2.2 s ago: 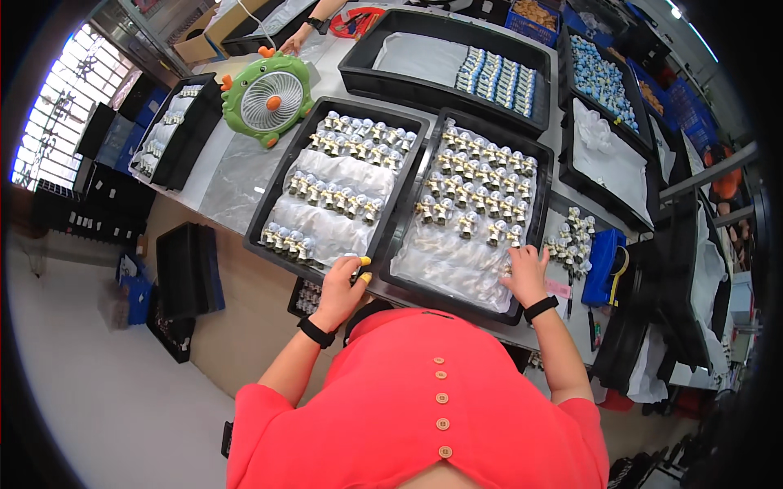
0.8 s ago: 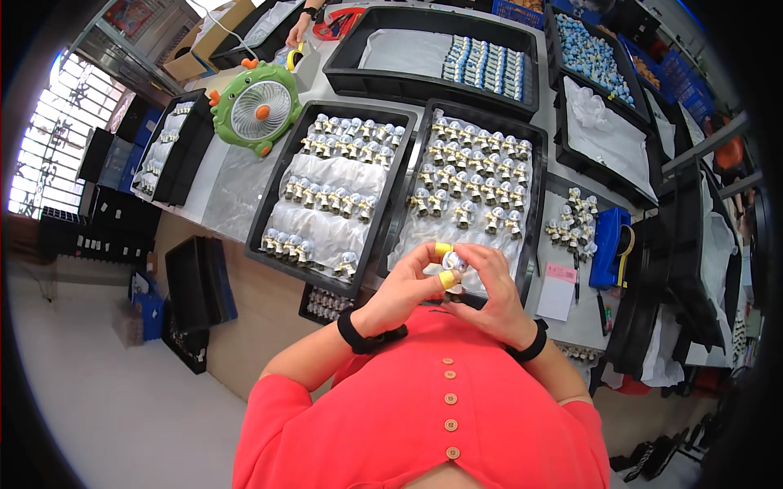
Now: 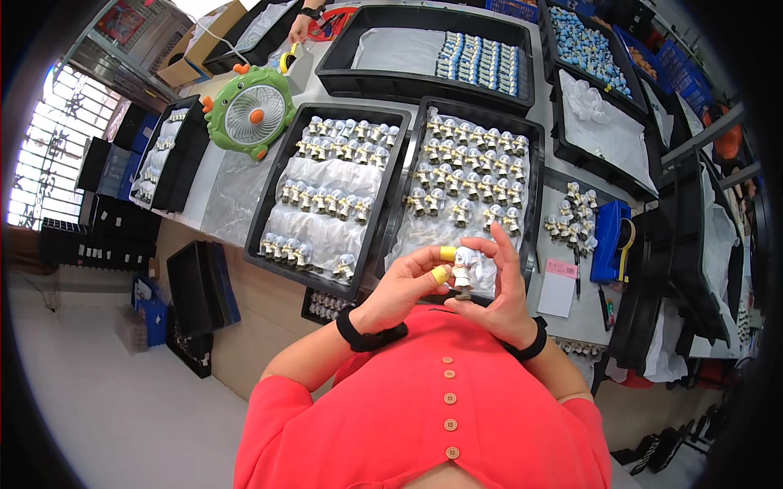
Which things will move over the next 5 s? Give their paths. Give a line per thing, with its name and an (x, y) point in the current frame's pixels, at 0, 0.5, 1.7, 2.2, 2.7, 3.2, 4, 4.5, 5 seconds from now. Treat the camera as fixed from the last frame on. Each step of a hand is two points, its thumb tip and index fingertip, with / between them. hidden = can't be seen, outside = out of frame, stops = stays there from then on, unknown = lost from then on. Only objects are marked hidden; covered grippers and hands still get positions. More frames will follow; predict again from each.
white and gold figurine with pale blue hair: (464, 270) (456, 272) (453, 269) (451, 266) (451, 264) (450, 267) (320, 252) (322, 259) (319, 261)
left hand: (443, 266)/(456, 256) (441, 252)/(470, 255) (439, 248)/(471, 247) (433, 245)/(463, 244) (434, 244)/(464, 241) (433, 253)/(458, 234) (329, 253)/(324, 233) (315, 259)/(319, 247) (327, 265)/(322, 239)
right hand: (451, 304)/(489, 226) (441, 303)/(470, 230) (449, 303)/(482, 229) (453, 301)/(482, 232) (455, 298)/(479, 234) (453, 300)/(472, 243) (453, 297)/(455, 258) (477, 273)/(481, 246) (495, 233)/(494, 205)

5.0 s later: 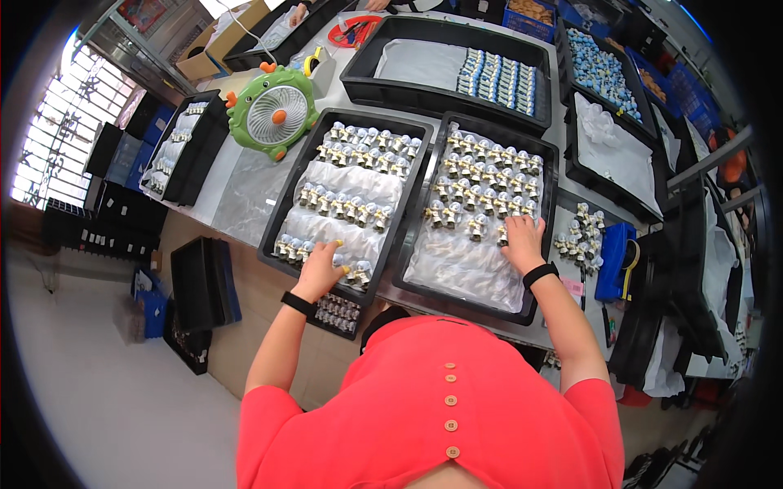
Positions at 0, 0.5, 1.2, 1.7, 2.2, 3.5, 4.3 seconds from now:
white and gold figurine with pale blue hair: (504, 233) (483, 264) (477, 281) (481, 283) (473, 284) (458, 279) (350, 268)
left hand: (343, 270)/(339, 244) (469, 289)/(467, 241) (475, 291)/(478, 255) (465, 276)/(471, 260) (458, 263)/(482, 257) (445, 257)/(463, 249) (350, 264)/(347, 252)
right hand: (507, 248)/(508, 221) (485, 295)/(496, 241) (476, 311)/(503, 251) (478, 314)/(508, 254) (468, 315)/(510, 248) (473, 312)/(499, 251) (491, 297)/(495, 268)

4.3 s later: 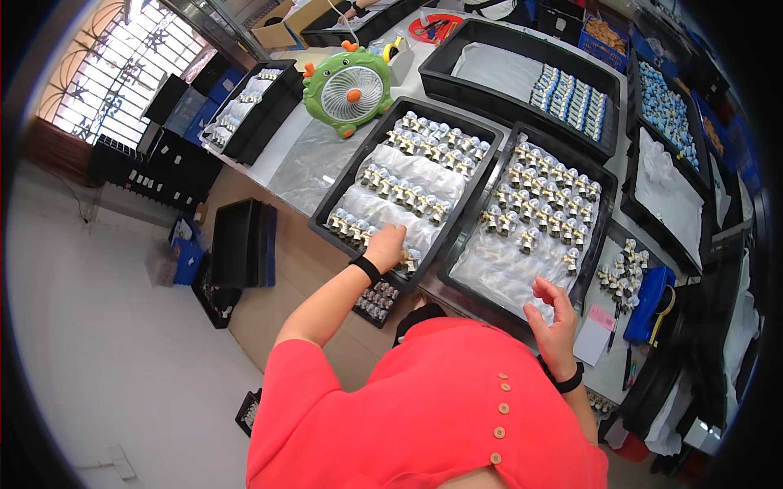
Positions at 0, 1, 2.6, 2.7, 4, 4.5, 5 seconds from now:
black tray of figurines: (407, 189) (407, 189) (407, 189) (407, 189) (407, 189) (418, 189) (424, 185)
left hand: (398, 251)/(398, 238) (396, 292)/(390, 271) (317, 386)/(318, 383) (312, 382)/(314, 379) (240, 328)/(242, 323) (263, 340)/(265, 336) (265, 317)/(268, 313)
right hand: (530, 308)/(539, 281) (500, 311)/(498, 291) (312, 269)/(309, 237) (312, 265)/(311, 233) (315, 235)/(349, 234) (406, 237)/(399, 238) (401, 236)/(405, 236)

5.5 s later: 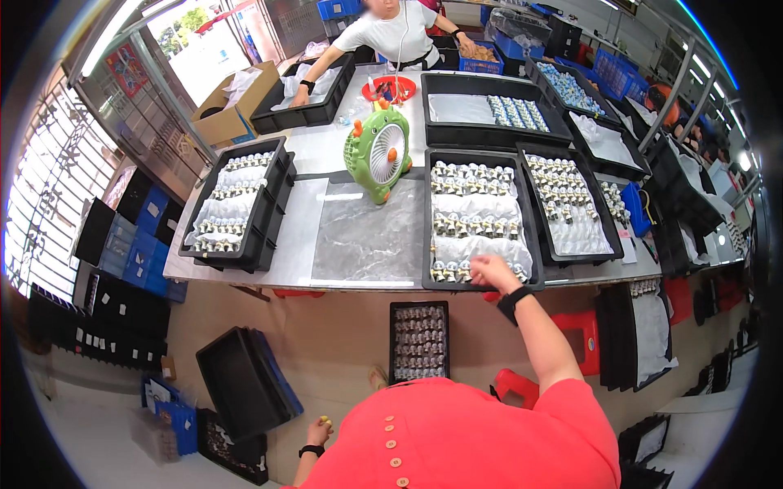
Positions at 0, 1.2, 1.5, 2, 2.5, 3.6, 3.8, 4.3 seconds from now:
left hand: (329, 422)/(325, 417) (339, 424)/(335, 419) (340, 429)/(336, 425) (346, 429)/(342, 424) (350, 425)/(344, 420) (359, 438)/(354, 433) (359, 439)/(354, 434) (356, 432)/(352, 427)
right hand: (470, 263)/(468, 262) (502, 270)/(523, 251) (519, 269)/(543, 257) (523, 276)/(542, 270) (523, 275)/(543, 268) (446, 270)/(452, 264) stops

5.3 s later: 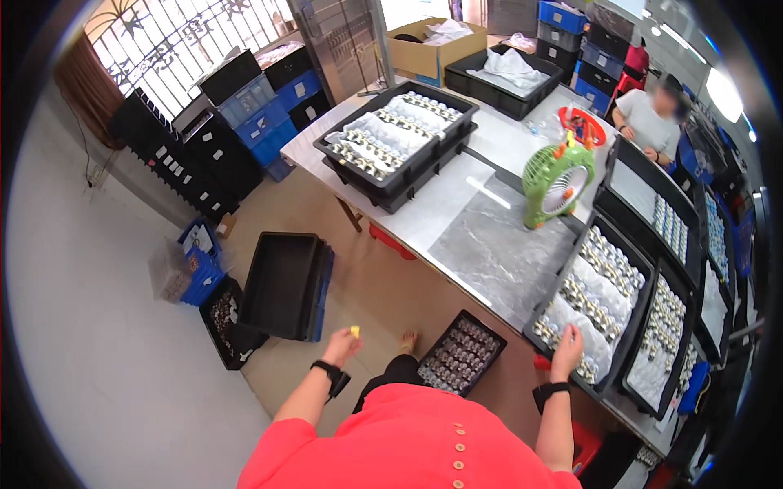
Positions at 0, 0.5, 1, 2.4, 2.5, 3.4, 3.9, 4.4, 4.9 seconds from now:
white tissue liner sheet: (389, 133) (389, 141) (394, 147) (393, 147) (392, 147) (396, 149) (391, 144) stops
left hand: (356, 334)/(360, 330) (361, 166)/(365, 156) (385, 166)/(386, 164) (396, 192)/(418, 164) (396, 192)/(417, 165) (397, 185)/(420, 173) (394, 170)/(404, 165) (392, 164)/(405, 149) (377, 185)/(383, 177)
right hand: (569, 329)/(571, 327) (579, 348)/(582, 351) (581, 357)/(583, 362) (587, 368)/(590, 373) (587, 368)/(590, 373) (589, 364)/(592, 371) (588, 365)/(591, 371) (584, 360)/(586, 368) (581, 357)/(582, 363)

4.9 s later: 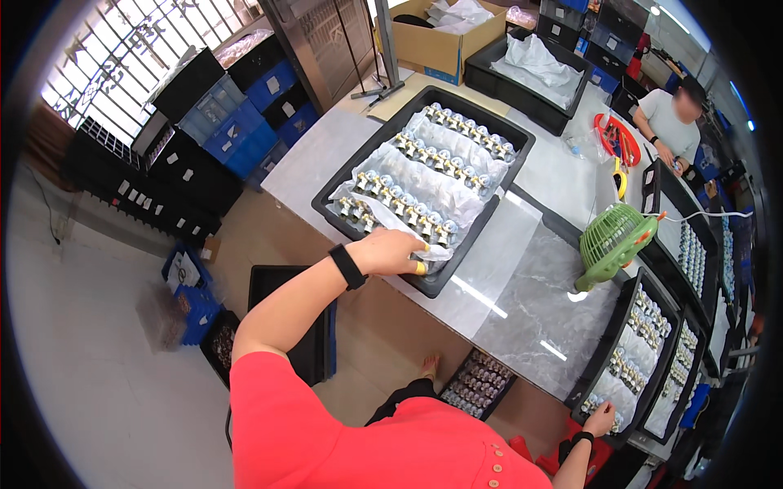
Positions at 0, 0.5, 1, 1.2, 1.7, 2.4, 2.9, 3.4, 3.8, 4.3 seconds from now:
black tray of figurines: (629, 362) (629, 362) (625, 359) (619, 352) (592, 364) (530, 403) (466, 310) (414, 181) (424, 171) (424, 168)
left hand: (413, 266)/(415, 246) (474, 349)/(480, 336) (572, 387)/(567, 362) (566, 372)/(564, 353) (537, 376)/(531, 359) (459, 432)/(453, 421) (360, 350)/(355, 334) (322, 190)/(326, 179) (342, 167)/(345, 160) (321, 166)/(313, 145)
right hand: (608, 401)/(607, 403) (603, 397)/(604, 397) (618, 418)/(629, 418) (612, 420)/(618, 417) (595, 413)/(602, 408) (549, 447)/(555, 435) (526, 378)/(531, 362) (456, 241)/(462, 227) (464, 220)/(471, 215) (494, 299)/(496, 295)

